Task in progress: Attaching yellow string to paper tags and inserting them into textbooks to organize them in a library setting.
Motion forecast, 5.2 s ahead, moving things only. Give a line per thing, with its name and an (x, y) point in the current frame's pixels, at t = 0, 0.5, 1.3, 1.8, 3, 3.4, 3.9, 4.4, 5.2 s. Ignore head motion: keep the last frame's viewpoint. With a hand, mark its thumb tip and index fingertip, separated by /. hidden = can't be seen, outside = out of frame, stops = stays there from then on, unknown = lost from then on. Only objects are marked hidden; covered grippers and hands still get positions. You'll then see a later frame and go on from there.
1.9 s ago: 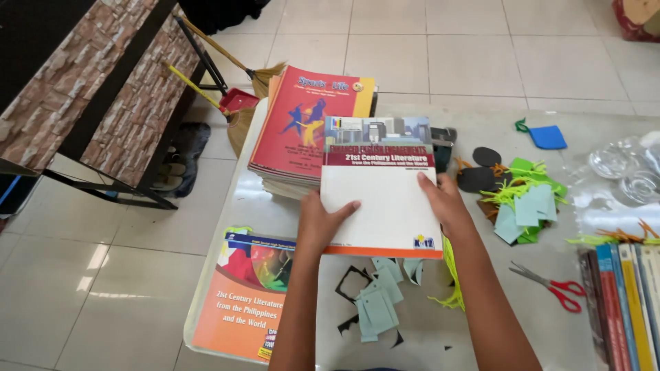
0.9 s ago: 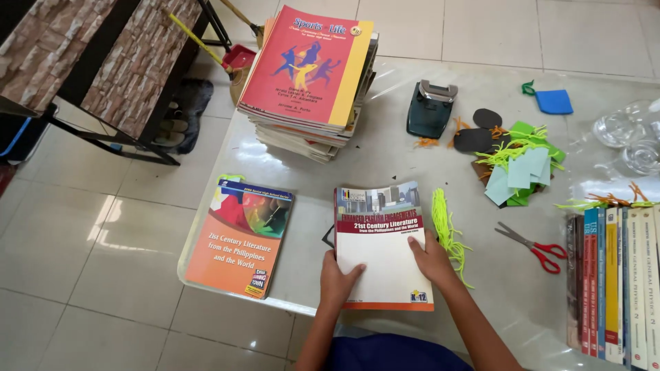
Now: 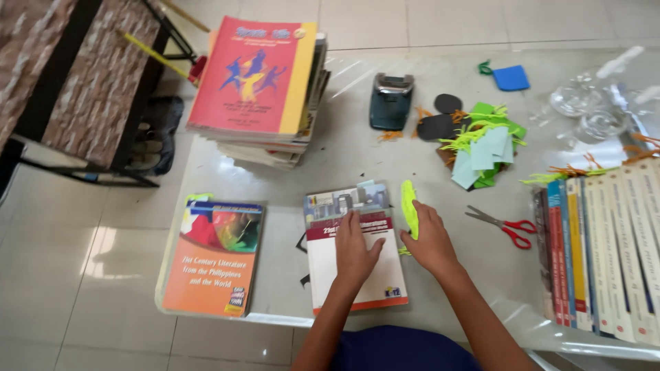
white and maroon 21st Century Literature textbook: (354, 247) (354, 247) (354, 247) (354, 247) (348, 247) (337, 254) (338, 250) (353, 247) (351, 247)
light blue paper tag with yellow string: hidden (473, 163) (482, 150) (457, 159) (350, 198) (318, 207) (320, 195) (313, 191) (313, 191)
left hand: (381, 241)/(354, 212) (468, 185)/(456, 160) (472, 159)/(465, 169) (416, 192)/(404, 176) (290, 227)/(285, 205) (237, 237)/(228, 221) (258, 223)/(267, 211) (328, 241)/(305, 225) (330, 241)/(303, 228)
right hand: (402, 233)/(416, 201) (479, 179)/(495, 159) (488, 155)/(501, 146) (462, 157)/(463, 156) (353, 202)/(350, 183) (321, 209)/(318, 190) (321, 208)/(321, 177) (377, 186)/(371, 183) (331, 246)/(338, 216)

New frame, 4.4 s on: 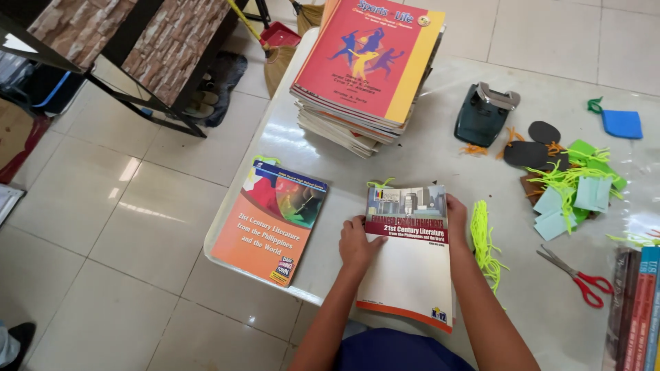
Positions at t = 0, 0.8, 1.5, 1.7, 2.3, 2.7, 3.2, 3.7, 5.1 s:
white and maroon 21st Century Literature textbook: (406, 254) (409, 254) (418, 249) (418, 249) (363, 226) (300, 227) (283, 217) (285, 221) (257, 218)
left hand: (385, 241)/(363, 219) (383, 241)/(358, 220) (397, 255)/(381, 211) (396, 248)/(379, 207) (326, 232)/(311, 197) (264, 229)/(246, 196) (247, 206)/(241, 190) (243, 213)/(234, 203) (318, 88)/(297, 64)
right hand: (443, 197)/(436, 192) (388, 247)/(404, 219) (401, 240)/(417, 216) (405, 237)/(415, 215) (409, 208)/(404, 204) (341, 218)/(333, 216) (306, 229)/(312, 236) (309, 233)/(321, 228) (370, 110)/(379, 86)

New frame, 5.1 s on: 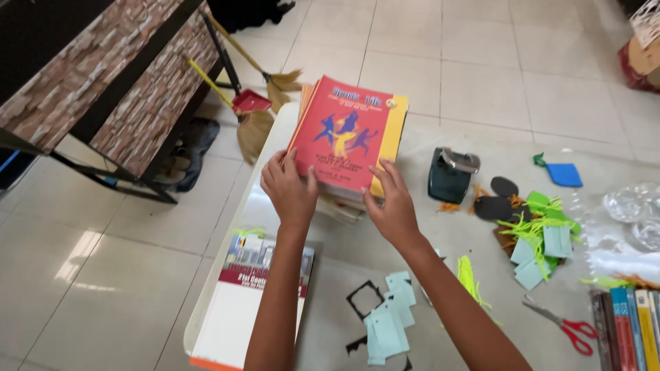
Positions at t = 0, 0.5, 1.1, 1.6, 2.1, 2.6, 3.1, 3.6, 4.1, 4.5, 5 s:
red and yellow Sports Life textbook: (348, 136) (356, 149) (379, 235) (383, 320) (376, 317) (381, 314) stops
light blue paper tag with yellow string: hidden hidden hidden (549, 242) (549, 242) (549, 242) (558, 232) (557, 233) (570, 253) (473, 267) (430, 277)
left hand: (313, 168)/(293, 149) (342, 181)/(304, 168) (338, 258)/(332, 240) (351, 338)/(346, 306) (349, 322)/(331, 302) (485, 291)/(472, 268) (541, 247)/(534, 234) (530, 246)/(533, 236) (562, 240)/(550, 232) (453, 257)/(453, 255) (434, 321)/(397, 272)
right hand: (365, 189)/(371, 168) (379, 182)/(408, 150) (423, 243)/(412, 244) (414, 307)/(409, 290) (420, 315)/(428, 288) (508, 282)/(515, 272) (553, 252)/(563, 247) (569, 235)/(573, 234) (563, 246)/(567, 238) (483, 266)/(487, 261) (435, 276)/(434, 269)

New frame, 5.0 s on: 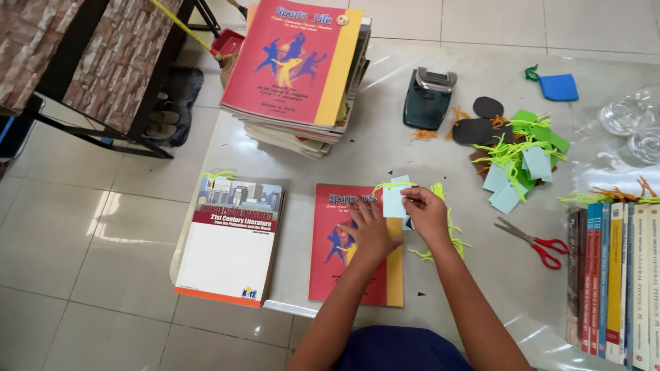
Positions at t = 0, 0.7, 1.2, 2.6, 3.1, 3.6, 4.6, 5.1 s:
red and yellow Sports Life textbook: (357, 244) (354, 238) (342, 245) (356, 239) (356, 239) (356, 239) (356, 239) (364, 235)
light blue paper tag with yellow string: (396, 201) (398, 191) (341, 194) (332, 174) stops
left hand: (403, 243)/(368, 200) (354, 217)/(362, 198) (253, 219)/(248, 204) (341, 237)/(316, 206) (340, 239)/(315, 207) (341, 240)/(316, 206) (342, 237)/(315, 207) (343, 230)/(334, 203)
right hand: (403, 200)/(402, 194) (408, 192)/(408, 185) (347, 200)/(347, 185) (411, 160)/(411, 166) (342, 172)/(346, 166) (346, 181)/(352, 177) (353, 173)/(352, 166) (353, 222)/(358, 203)

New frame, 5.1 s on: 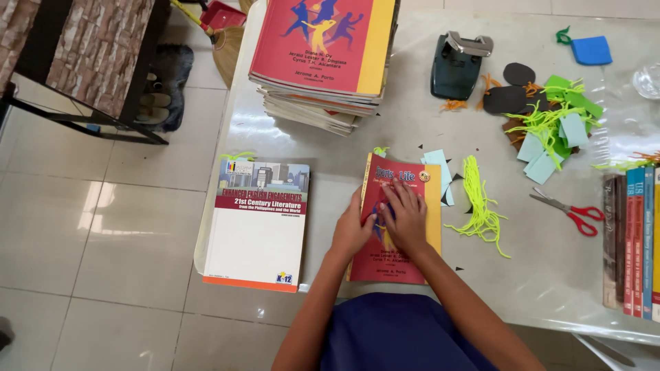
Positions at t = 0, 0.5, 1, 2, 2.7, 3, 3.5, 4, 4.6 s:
red and yellow Sports Life textbook: (397, 220) (386, 210) (282, 216) (260, 220) (248, 220) stops
red and yellow Sports Life textbook: (323, 29) (323, 29) (323, 29) (323, 29) (323, 29) (323, 29) (319, 34) (343, 107) (406, 194)
light blue paper tag with yellow string: (379, 153) (347, 136) hidden hidden hidden hidden hidden hidden hidden
left hand: (373, 215)/(361, 188) (352, 204)/(339, 175) (249, 210)/(236, 199) (222, 208)/(211, 201) (270, 136)/(247, 117) (272, 86)/(248, 65) (293, 86)/(255, 61) (304, 121)/(284, 101) (356, 216)/(350, 179)
right hand: (383, 207)/(386, 186) (425, 173)/(444, 156) (331, 209)/(327, 209) (292, 227)/(306, 241) (343, 147)/(348, 151) (342, 99)/(348, 97) (336, 102)/(324, 77) (383, 158)/(364, 139) (443, 166)/(439, 153)

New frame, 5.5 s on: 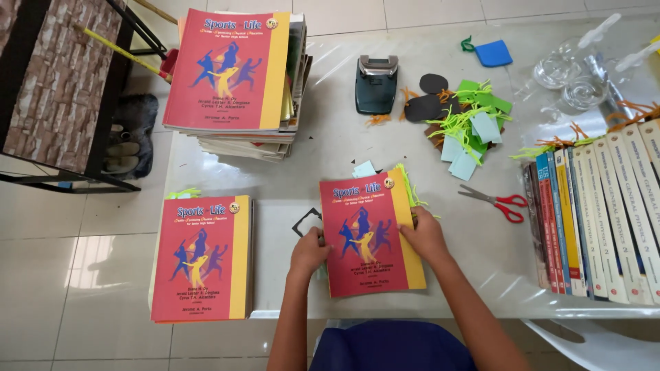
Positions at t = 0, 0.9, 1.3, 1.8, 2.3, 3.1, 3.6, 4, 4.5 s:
red and yellow Sports Life textbook: (371, 235) (383, 224) (383, 224) (383, 224) (364, 229) (363, 231) (357, 236) (356, 236) (361, 234)
light blue paper tag with yellow string: (464, 165) (482, 148) (493, 146) (505, 135) (402, 163) (359, 172) (327, 186) (326, 187) (320, 175)
short piece of yellow string: hidden hidden hidden hidden hidden (319, 207) (270, 219) (278, 220) (330, 205)
left hand: (333, 245)/(326, 232) (458, 161)/(453, 145) (464, 160)/(458, 153) (426, 204)/(395, 176) (376, 204)/(370, 187) (315, 204)/(307, 195) (261, 217)/(251, 210) (269, 215)/(261, 209) (325, 200)/(326, 200)
right hand: (398, 225)/(408, 215) (467, 160)/(485, 156) (477, 158)/(487, 160) (484, 149)/(497, 140) (398, 172)/(415, 158) (367, 175)/(370, 166) (335, 190)/(335, 180) (335, 192)/(332, 181) (354, 182)/(357, 173)

